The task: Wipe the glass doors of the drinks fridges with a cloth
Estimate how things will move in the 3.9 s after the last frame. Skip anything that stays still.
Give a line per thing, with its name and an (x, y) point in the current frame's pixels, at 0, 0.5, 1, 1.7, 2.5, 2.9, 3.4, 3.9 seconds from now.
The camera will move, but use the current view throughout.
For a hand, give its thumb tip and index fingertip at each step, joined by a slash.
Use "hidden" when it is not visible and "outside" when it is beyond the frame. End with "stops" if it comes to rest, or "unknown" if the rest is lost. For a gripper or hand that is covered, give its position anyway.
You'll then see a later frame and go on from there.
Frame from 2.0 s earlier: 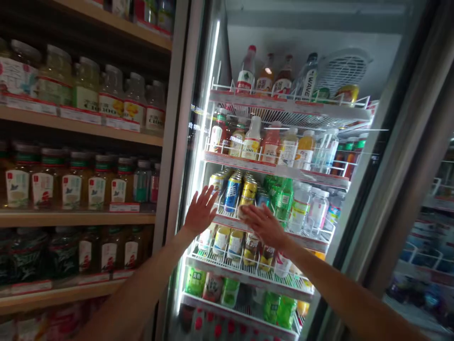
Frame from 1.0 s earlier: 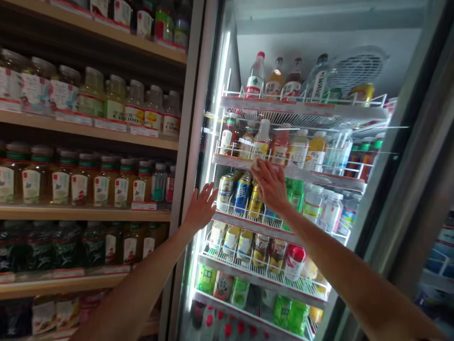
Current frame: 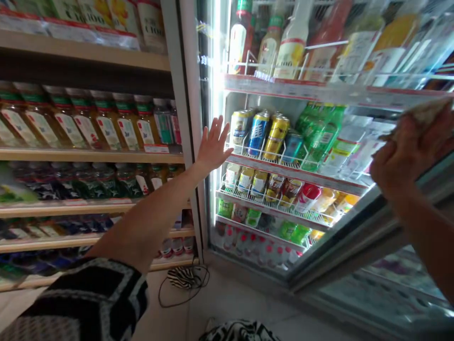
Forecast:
small beige cloth: (424, 116) (403, 150) (308, 161) (278, 136) (228, 115) (224, 92) (242, 111) (263, 130)
left hand: (233, 148)/(229, 124) (236, 146)/(227, 122) (240, 150)/(229, 129) (241, 156)/(236, 134) (209, 146)/(207, 127) (201, 138)/(200, 117) (216, 131)/(217, 110) (239, 125)/(239, 100)
right hand: (384, 151)/(394, 125) (371, 168)/(387, 147) (313, 171)/(305, 157) (277, 157)/(271, 140) (229, 138)/(221, 121) (226, 119)/(216, 101) (241, 132)/(234, 115) (265, 141)/(257, 124)

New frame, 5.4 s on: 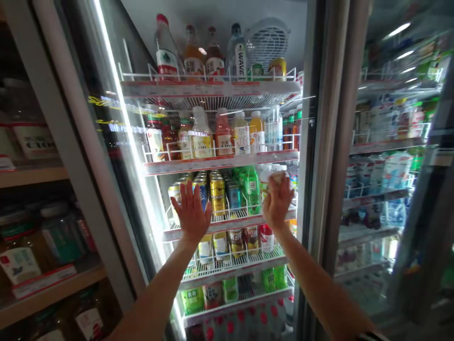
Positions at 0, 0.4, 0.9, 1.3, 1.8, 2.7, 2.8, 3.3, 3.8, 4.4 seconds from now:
small beige cloth: (277, 179) (296, 175) (277, 172) (270, 165) (250, 164) (223, 154) (200, 167) (178, 168) (162, 170) (262, 147)
left hand: (209, 201)/(197, 184) (210, 202)/(197, 185) (208, 204)/(197, 186) (188, 208)/(183, 189) (189, 208)/(182, 189) (166, 203)/(155, 185) (166, 204)/(155, 185) (159, 205)/(146, 186) (153, 200)/(137, 181) (198, 187)/(197, 170)
right hand: (267, 194)/(270, 178) (282, 188)/(289, 172) (266, 185)/(272, 168) (258, 180)/(262, 162) (241, 180)/(242, 162) (220, 172)/(217, 153) (205, 183)/(196, 166) (185, 185)/(173, 168) (177, 182)/(160, 168) (255, 165)/(251, 150)

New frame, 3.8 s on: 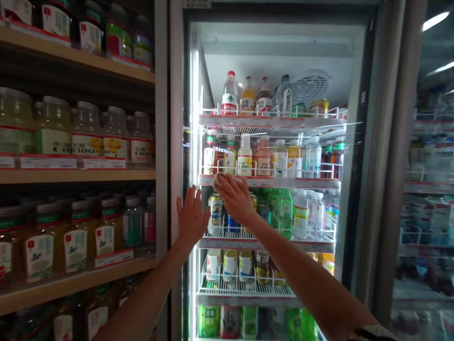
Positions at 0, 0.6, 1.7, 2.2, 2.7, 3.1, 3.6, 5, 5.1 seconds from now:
small beige cloth: (220, 182) (307, 173) (341, 171) (306, 158) (241, 174) (231, 181) (252, 162) (344, 180) (324, 182)
left hand: (208, 206)/(201, 188) (251, 201)/(250, 186) unknown
right hand: (229, 193)/(219, 180) (299, 189)/(296, 175) (329, 184)/(331, 168) (297, 176)/(296, 159) (250, 187)/(241, 175) (242, 187)/(231, 174) (254, 179)/(247, 165) (324, 192)/(328, 179) (313, 195)/(315, 181)

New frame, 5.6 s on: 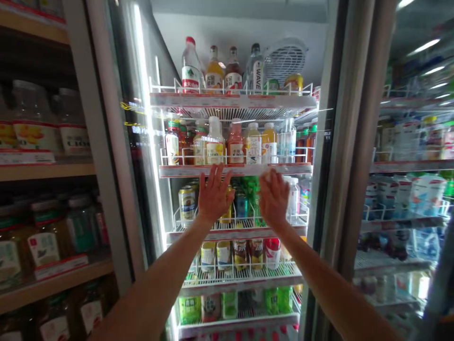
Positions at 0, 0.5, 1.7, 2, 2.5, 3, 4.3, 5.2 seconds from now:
small beige cloth: (267, 176) (228, 213) (213, 199) (215, 227) (205, 217) (203, 226) (266, 221) (314, 211)
left hand: (234, 189)/(232, 170) (204, 219)/(207, 203) (178, 256)/(180, 235) (181, 255)/(181, 234) (180, 255)/(180, 235) (185, 235)/(182, 215) (234, 228)/(236, 209) (219, 213)/(220, 195)
right hand: (265, 195)/(264, 179) (236, 221)/(223, 212) (215, 228)/(205, 216) (223, 241)/(209, 234) (209, 242)/(195, 232) (208, 235)/(194, 225) (267, 228)/(260, 215) (306, 216)/(309, 201)

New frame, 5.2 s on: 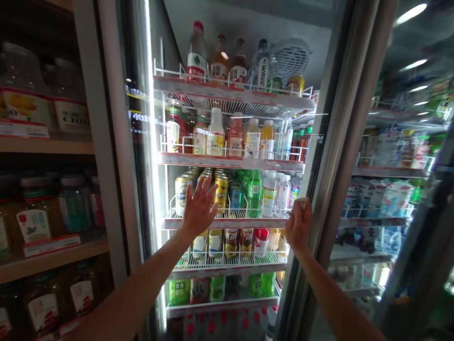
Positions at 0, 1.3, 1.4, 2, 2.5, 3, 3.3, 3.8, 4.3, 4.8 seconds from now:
small beige cloth: (302, 205) (169, 169) (174, 139) (146, 136) (230, 109) (313, 121) (256, 117) (234, 118) (253, 130) (196, 177)
left hand: (216, 201)/(218, 184) (143, 193)/(137, 171) (138, 191)/(131, 168) (136, 164)/(131, 142) (175, 150)/(173, 127) (186, 143)/(179, 120) (182, 144)/(177, 121) (186, 151)/(173, 124) (190, 154)/(172, 128) (178, 197)/(173, 174)
right hand: (295, 209)/(298, 195) (178, 183)/(160, 170) (178, 168)/(164, 151) (158, 149)/(137, 135) (231, 130)/(223, 115) (295, 128)/(301, 115) (255, 132)/(250, 117) (229, 140)/(228, 138) (246, 152)/(241, 135) (203, 195)/(189, 183)

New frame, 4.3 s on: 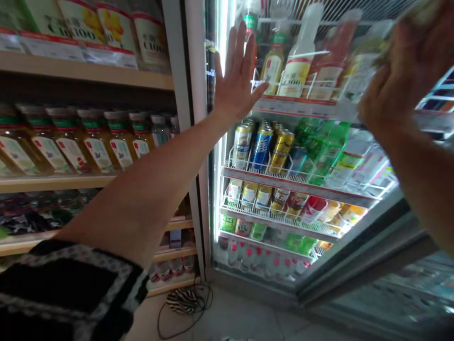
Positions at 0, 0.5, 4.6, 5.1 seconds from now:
small beige cloth: (419, 24) (268, 122) hidden hidden
left hand: (271, 87)/(252, 42) (244, 145)/(242, 116) unknown
right hand: (372, 79)/(366, 48) (272, 146)/(260, 128) unknown

